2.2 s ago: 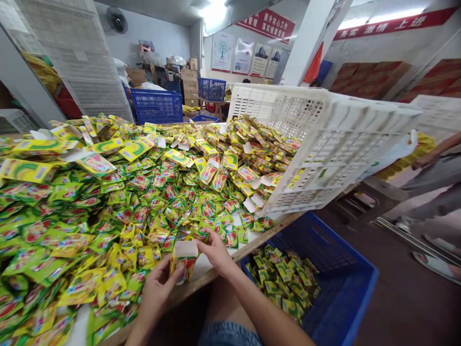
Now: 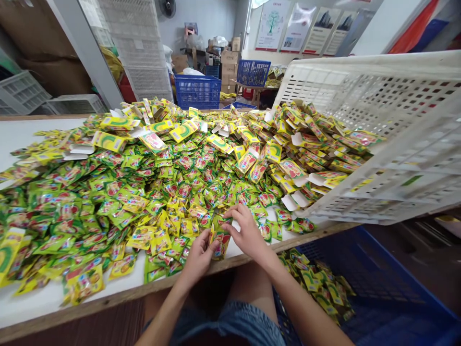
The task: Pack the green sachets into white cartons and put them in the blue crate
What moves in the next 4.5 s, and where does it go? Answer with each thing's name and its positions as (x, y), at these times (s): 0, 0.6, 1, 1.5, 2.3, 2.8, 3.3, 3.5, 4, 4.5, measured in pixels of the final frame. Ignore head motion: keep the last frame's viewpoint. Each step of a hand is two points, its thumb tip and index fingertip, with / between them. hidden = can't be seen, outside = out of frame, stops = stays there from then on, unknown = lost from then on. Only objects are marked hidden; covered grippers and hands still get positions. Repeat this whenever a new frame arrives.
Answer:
left hand: (220, 240)/(221, 228) (220, 239)/(218, 227) (215, 238)/(212, 228) (214, 239)/(215, 229) (212, 239)/(214, 233) (212, 234)/(215, 233) (211, 238)/(215, 235) (211, 238)/(215, 237) (210, 245)/(207, 227) (207, 242)/(208, 234)
right hand: (226, 224)/(225, 220) (217, 233)/(218, 234) (226, 233)/(225, 227) (221, 235)/(217, 230) (220, 236)/(217, 232) (220, 231)/(218, 233) (222, 233)/(219, 233) (222, 234)/(219, 234) (237, 235)/(232, 231) (283, 224)/(279, 217)

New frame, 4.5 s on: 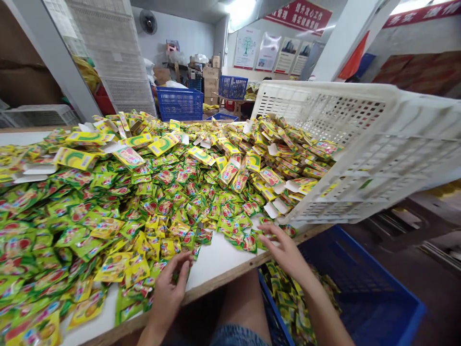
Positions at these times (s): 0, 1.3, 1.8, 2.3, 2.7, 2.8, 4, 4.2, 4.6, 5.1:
yellow-green carton with white flap: (230, 171) (177, 270) (168, 270) (171, 268) (172, 267) (171, 267) (180, 268) (201, 258) stops
small bunch of yellow-green sachets: hidden hidden hidden (228, 214) (231, 222) (229, 220) (224, 228) (218, 225) (204, 233) (198, 243)
left hand: (189, 265)/(190, 255) (181, 265)/(178, 254) (177, 267)/(172, 253) (177, 265)/(172, 251) (179, 265)/(175, 253) (179, 265)/(175, 252) (187, 265)/(185, 255) (208, 260)/(205, 250) (213, 258)/(211, 249) (212, 258)/(207, 251)
right hand: (265, 235)/(261, 228) (227, 239)/(224, 233) (187, 234)/(191, 228) (225, 219)/(228, 213) (232, 224)/(233, 218) (232, 223)/(233, 216) (223, 233)/(223, 226) (217, 229)/(215, 221) (211, 234)/(205, 236) (202, 244)/(196, 240)

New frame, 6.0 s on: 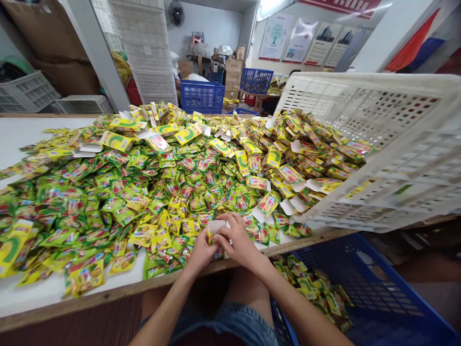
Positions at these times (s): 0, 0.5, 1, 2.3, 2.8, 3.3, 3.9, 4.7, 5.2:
yellow-green carton with white flap: (267, 205) (267, 205) (267, 205) (267, 205) (242, 223) (195, 246) stops
small bunch of yellow-green sachets: hidden hidden hidden hidden hidden hidden (237, 190) (261, 187) (258, 230)
left hand: (223, 237)/(221, 227) (215, 239)/(210, 232) (213, 242)/(214, 236) (213, 244)/(214, 237) (218, 250)/(212, 227) (206, 241)/(205, 231) (207, 241)/(206, 230) (206, 240)/(205, 230) (199, 237)/(199, 230)
right hand: (218, 235)/(218, 236) (223, 237)/(222, 229) (220, 238)/(215, 232) (293, 231)/(280, 215) (239, 233)/(242, 213) (231, 215)/(225, 200) (234, 195)/(231, 189) (257, 187)/(256, 189) (254, 230)/(257, 230)

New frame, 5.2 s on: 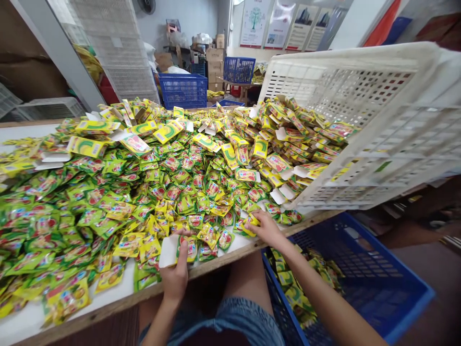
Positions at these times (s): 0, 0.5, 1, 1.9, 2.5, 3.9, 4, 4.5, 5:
yellow-green carton with white flap: (178, 251) (191, 246) (207, 253) (208, 252) (214, 245) (201, 246) (201, 245) (200, 248) (209, 246)
small bunch of yellow-green sachets: (249, 224) (251, 221) (249, 217) (226, 223) (222, 228) hidden hidden hidden hidden
left hand: (187, 241)/(187, 234) (206, 243)/(206, 231) (214, 242)/(216, 227) (215, 243)/(215, 228) (230, 248)/(225, 248) (201, 247)/(198, 239) (199, 243)/(202, 239) (197, 240)/(200, 233) (200, 243)/(196, 228)
right hand: (246, 225)/(249, 224) (246, 222)/(245, 219) (247, 216)/(245, 213) (233, 226)/(232, 221) (228, 230)/(221, 227) (210, 243)/(205, 239) (209, 238)/(203, 239) (204, 237)/(201, 234) (222, 238)/(215, 235)

